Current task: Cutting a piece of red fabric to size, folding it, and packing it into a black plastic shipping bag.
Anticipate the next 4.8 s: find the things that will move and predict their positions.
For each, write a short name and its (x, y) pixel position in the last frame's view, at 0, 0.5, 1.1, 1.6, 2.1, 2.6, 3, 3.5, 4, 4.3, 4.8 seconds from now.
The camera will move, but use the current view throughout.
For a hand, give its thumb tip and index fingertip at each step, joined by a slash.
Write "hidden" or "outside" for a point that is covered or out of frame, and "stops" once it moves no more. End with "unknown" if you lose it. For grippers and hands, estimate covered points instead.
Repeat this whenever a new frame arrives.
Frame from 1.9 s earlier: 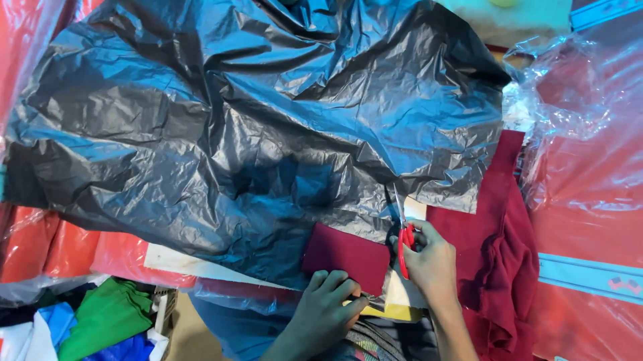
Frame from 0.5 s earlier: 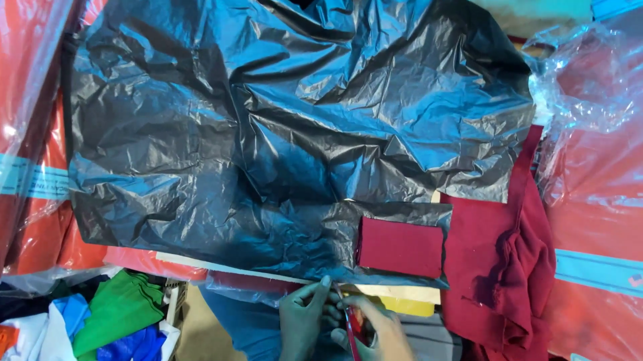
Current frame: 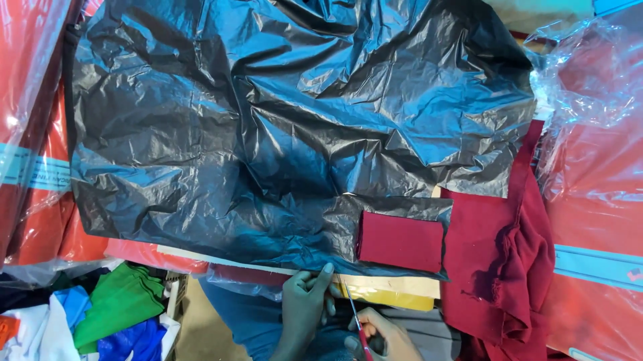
red-handled scissors: (360, 327) (352, 316) (343, 313) (342, 312) (343, 308) (341, 298) (340, 286) (339, 280) (339, 270) (338, 264) (338, 254)
left hand: (330, 264)/(333, 288) (334, 266)/(331, 289) (332, 269)/(329, 285) (330, 268)/(327, 281) (328, 267)/(326, 284) (328, 268)/(324, 282) (327, 268)/(324, 285) stops
right hand: (351, 346)/(354, 327) (337, 315)/(340, 305) (334, 313)/(333, 300) (336, 316)/(335, 296) (331, 312)/(329, 298) (325, 300)/(324, 299) (325, 291)/(322, 286) (327, 286)/(324, 283) (327, 280)/(325, 270) (327, 271)/(327, 265) (332, 269)/(331, 254)

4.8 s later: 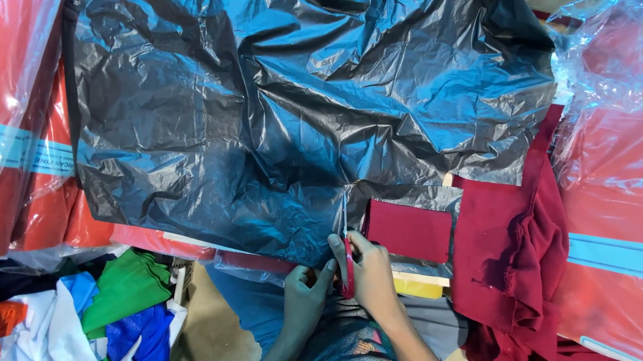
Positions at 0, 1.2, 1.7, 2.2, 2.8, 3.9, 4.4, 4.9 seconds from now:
large black plastic sheet: (299, 117) (299, 118) (300, 118) (298, 119) (296, 116) (298, 104) stops
left hand: (331, 263)/(329, 276) (332, 262)/(330, 276) (333, 262)/(331, 278) (329, 261)/(329, 275) (324, 252)/(323, 244) (330, 215)/(325, 198) (330, 219)/(323, 204) (327, 217)/(322, 212)
right hand: (341, 258)/(339, 243) (339, 253)/(345, 225) (341, 255)/(345, 226) (327, 244)/(336, 246) (332, 272)/(336, 259) (337, 264)/(334, 244) (327, 249)/(326, 233) (334, 259)/(331, 249)

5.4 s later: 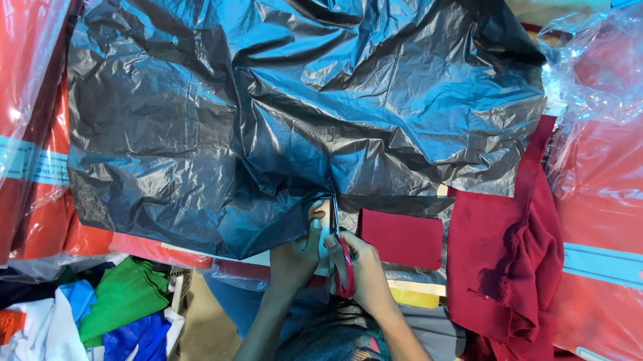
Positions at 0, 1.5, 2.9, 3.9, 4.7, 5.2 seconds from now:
red-handled scissors: (340, 244) (391, 214) (409, 219) (491, 252) (518, 266) (518, 266)
left hand: (317, 222)/(313, 243) (347, 193)/(336, 185) (345, 204)/(325, 185) (358, 223)/(362, 208) (329, 215)/(317, 190) (326, 191)/(328, 189)
right hand: (320, 265)/(322, 242) (390, 227)/(394, 206) (414, 235)/(421, 218) (474, 239)/(480, 229) (362, 189)/(359, 173) (373, 199)/(364, 198)

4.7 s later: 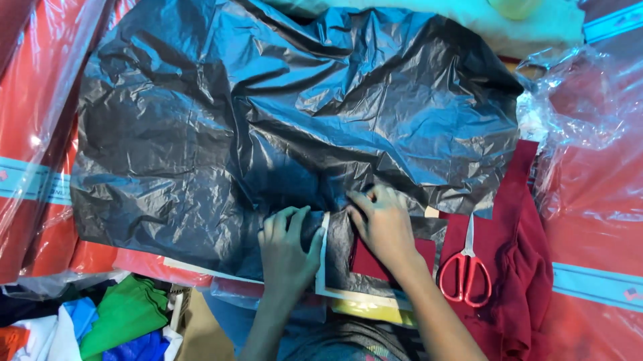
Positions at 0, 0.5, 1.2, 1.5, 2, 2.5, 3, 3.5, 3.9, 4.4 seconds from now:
large black plastic sheet: (286, 135) (292, 137) (318, 174) (325, 202) (337, 196) (383, 171) (384, 192) (374, 200) (388, 205) (374, 203)
left hand: (319, 232)/(308, 209) (314, 210)/(315, 208) (388, 292)/(381, 284) (346, 142)/(337, 127) (338, 104)/(334, 108) outside (254, 43)/(256, 14) (387, 205)/(429, 142) (358, 174)/(353, 156) (323, 185)/(315, 170)
right hand: (351, 208)/(348, 193) (358, 218)/(349, 216) (390, 240)/(396, 224) (394, 276)/(408, 257) (403, 276)/(399, 265) (533, 262)/(590, 252) (556, 250)/(574, 220) (523, 262)/(529, 232) (538, 261)/(537, 238) (486, 270)/(483, 250)

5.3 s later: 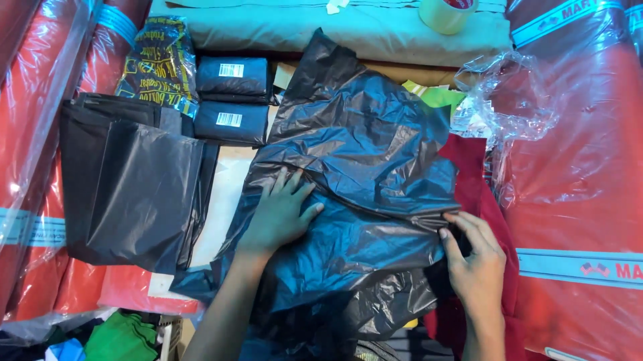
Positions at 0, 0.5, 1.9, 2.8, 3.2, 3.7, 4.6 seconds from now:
large black plastic sheet: (342, 201) (344, 202) (361, 205) (368, 192) (360, 179) (350, 182) (369, 155)
left hand: (322, 206)/(316, 185) (356, 237)/(352, 215) (323, 215)/(324, 205) (318, 249)/(326, 234) (221, 223)/(248, 228) (252, 267)/(258, 236) (268, 93)/(292, 100)
right hand: (446, 230)/(447, 216) (446, 274)/(454, 227) (381, 348)/(373, 337) (414, 179)/(426, 122) (363, 180)/(377, 132) (363, 199)/(364, 161) (381, 223)/(382, 194)

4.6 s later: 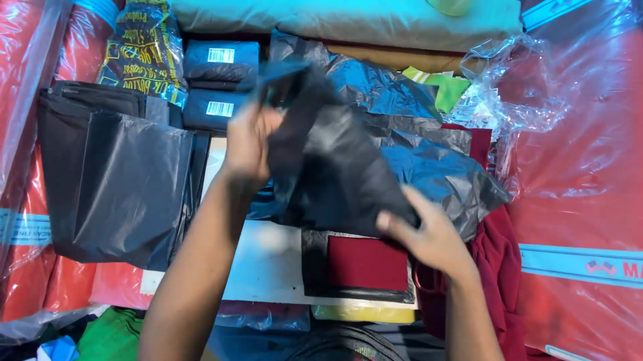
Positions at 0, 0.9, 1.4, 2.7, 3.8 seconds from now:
large black plastic sheet: (367, 150) (361, 145) (356, 153) (359, 131) (360, 134)
left hand: (255, 84)/(283, 91) (317, 228)/(335, 197) (317, 206)/(322, 184) (342, 123)/(344, 100) (335, 184)/(334, 172)
right hand: (379, 222)/(380, 190) (373, 215)/(366, 188) (395, 225)/(378, 200) (357, 141)/(368, 113) (360, 180)/(345, 151)

